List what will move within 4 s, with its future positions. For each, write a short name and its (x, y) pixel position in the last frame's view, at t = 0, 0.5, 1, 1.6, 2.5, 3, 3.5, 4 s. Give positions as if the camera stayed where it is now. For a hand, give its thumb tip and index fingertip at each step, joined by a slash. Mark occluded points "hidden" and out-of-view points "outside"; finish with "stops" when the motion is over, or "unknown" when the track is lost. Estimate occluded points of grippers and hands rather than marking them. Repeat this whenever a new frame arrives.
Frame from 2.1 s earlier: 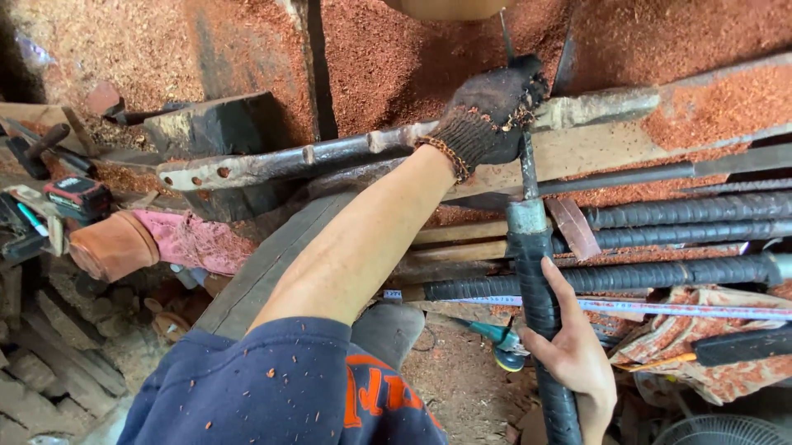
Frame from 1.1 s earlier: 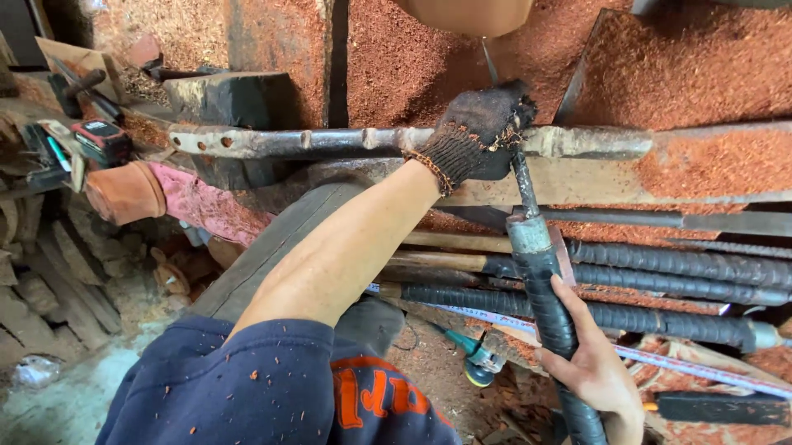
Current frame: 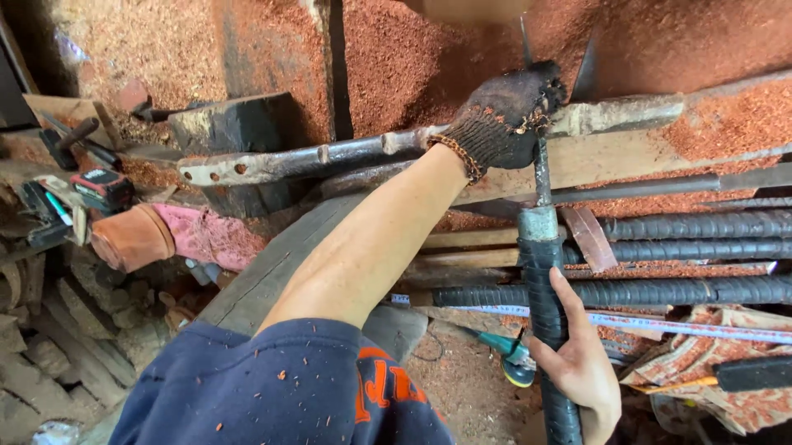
long woodturning chisel with black wrapped handle: (540, 234) (550, 256) (533, 299) (474, 296) (450, 236) (465, 239) (451, 238) (439, 240)
left hand: (533, 131)/(556, 97) (555, 133)/(568, 98) (532, 9)/outside (399, 163)/(398, 149) (460, 136)/(468, 120) (454, 150)/(465, 126) (460, 146)/(472, 120) (458, 149)/(473, 123)
right hand: (527, 346)/(556, 278) (533, 370)/(577, 292) (518, 421)/(558, 341) (456, 420)/(500, 333) (425, 340)/(469, 274) (449, 349)/(488, 278) (424, 340)/(467, 278) (407, 338)/(450, 280)

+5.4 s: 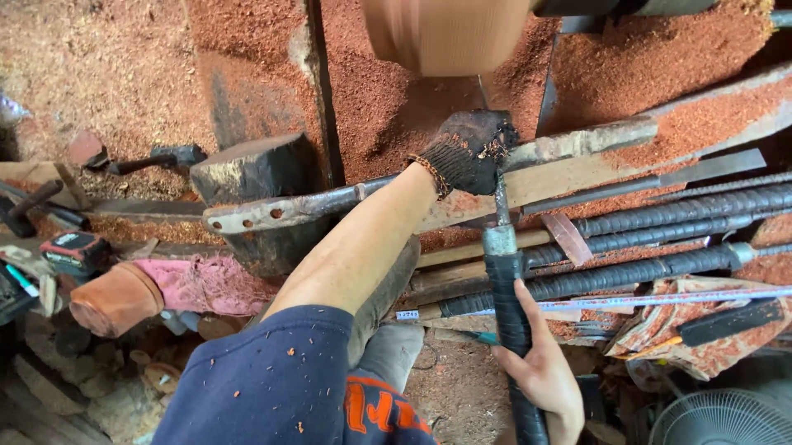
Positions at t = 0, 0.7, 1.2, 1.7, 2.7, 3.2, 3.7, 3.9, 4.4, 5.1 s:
long woodturning chisel with black wrapped handle: (501, 250) (563, 297) (605, 260) (620, 212) (611, 215) (594, 220) (587, 222) (584, 223) (580, 226) (580, 228)
left hand: (485, 173)/(494, 151) (470, 185)/(461, 168) (490, 175)/(508, 131) (557, 134)/(556, 112) (556, 136)/(555, 117) (550, 136)/(543, 122) (551, 135)/(549, 111) (553, 131)/(549, 112) (548, 138)/(546, 121) (554, 131)/(552, 118)
right hand: (494, 353)/(518, 284) (562, 405)/(588, 327) (629, 365)/(643, 281) (670, 323)/(666, 237) (658, 321)/(650, 236) (631, 326)/(632, 247) (615, 327)/(620, 252) (610, 327)/(615, 254) (602, 329)/(609, 258) (594, 324)/(608, 259)

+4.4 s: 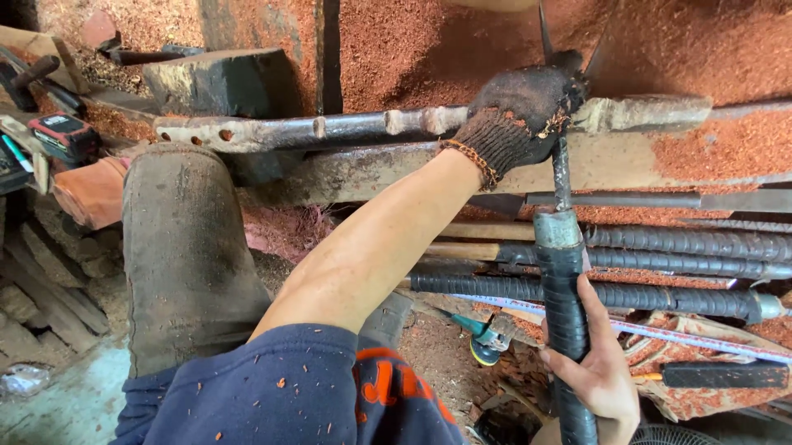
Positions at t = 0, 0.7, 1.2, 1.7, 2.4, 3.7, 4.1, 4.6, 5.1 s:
long woodturning chisel with black wrapped handle: (557, 237) (556, 240) (581, 227) (612, 222) (588, 227) (615, 215) (597, 216) (588, 218) (594, 222)
left hand: (552, 119)/(557, 95) (563, 111)/(566, 92) (561, 111)/(559, 98) (569, 111)/(573, 78) (568, 113)/(569, 92) (570, 111)/(568, 78) (567, 109)/(572, 78) (542, 101)/(548, 78) (554, 118)/(555, 92)
right hand: (544, 356)/(580, 281) (538, 349)/(578, 282) (581, 349)/(609, 269) (634, 347)/(644, 262) (582, 353)/(615, 272) (639, 352)/(653, 257) (611, 344)/(632, 257) (612, 340)/(630, 255) (612, 343)/(625, 259)

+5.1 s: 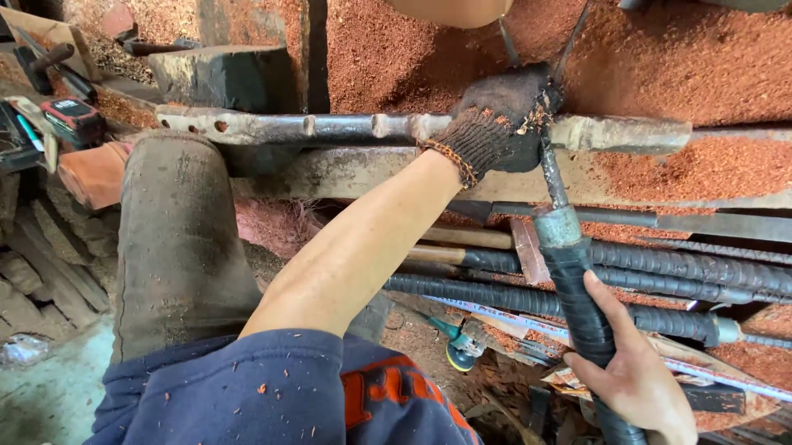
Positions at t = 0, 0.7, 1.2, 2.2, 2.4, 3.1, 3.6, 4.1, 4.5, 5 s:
long woodturning chisel with black wrapped handle: (559, 236) (545, 230) (547, 229) (551, 231) (549, 231) (542, 231) (539, 231) (541, 231) (544, 232) (536, 228)
left hand: (527, 130)/(530, 105) (533, 118)/(531, 103) (521, 121)/(521, 105) (532, 111)/(530, 95) (528, 109)/(523, 97) (517, 103)/(509, 102) (516, 119)/(511, 106) (499, 135)/(501, 117) (495, 133)/(497, 120) (525, 104)/(518, 86)
right hand: (567, 358)/(588, 275) (549, 350)/(574, 275) (555, 352)/(579, 284) (558, 355)/(579, 277) (559, 353)/(578, 277) (547, 343)/(572, 272) (552, 351)/(573, 277) (569, 353)/(577, 269) (557, 354)/(574, 274) (540, 347)/(563, 277)

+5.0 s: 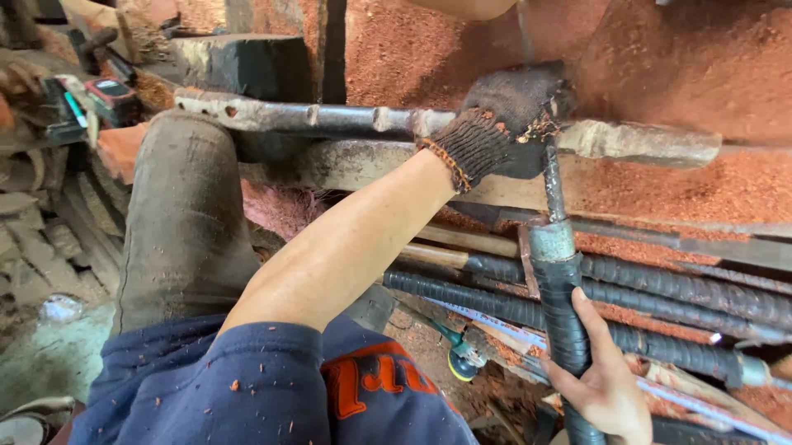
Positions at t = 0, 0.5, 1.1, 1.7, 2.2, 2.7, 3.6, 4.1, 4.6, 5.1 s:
left hand: (548, 118)/(543, 99) (530, 145)/(536, 126) (548, 132)/(551, 113) (550, 120)/(543, 110) (552, 107)/(549, 95) (527, 145)/(529, 125) (527, 140)/(530, 123) (528, 138)/(528, 125) (500, 158)/(503, 133) (506, 145)/(506, 129)
right hand: (548, 369)/(579, 299) (574, 381)/(599, 293) (557, 374)/(585, 302) (550, 372)/(580, 302) (545, 366)/(574, 297) (572, 375)/(592, 291) (575, 375)/(597, 293) (579, 375)/(600, 297) (590, 381)/(596, 289) (574, 374)/(591, 291)

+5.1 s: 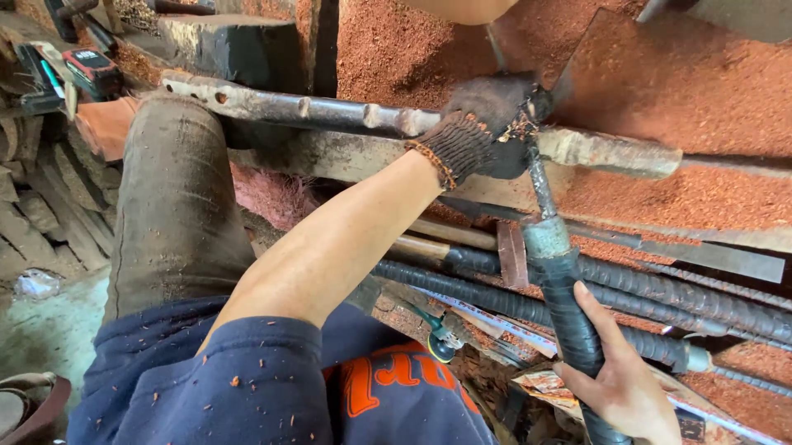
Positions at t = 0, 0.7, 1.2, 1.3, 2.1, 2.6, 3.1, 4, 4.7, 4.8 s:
long woodturning chisel with black wrapped handle: (547, 245) (553, 241) (549, 242) (545, 241) (498, 323) (475, 363) (415, 303) (413, 210) (424, 217) (421, 215)
left hand: (501, 139)/(502, 122) (528, 137)/(540, 117) (537, 121)/(542, 100) (535, 114)/(545, 84) outside (460, 125)/(478, 108) (404, 148)/(403, 127) (459, 90)/(473, 76) stops
right hand: (557, 369)/(578, 289) (543, 360)/(573, 290) (534, 357)/(569, 290) (534, 361)/(574, 283) unknown

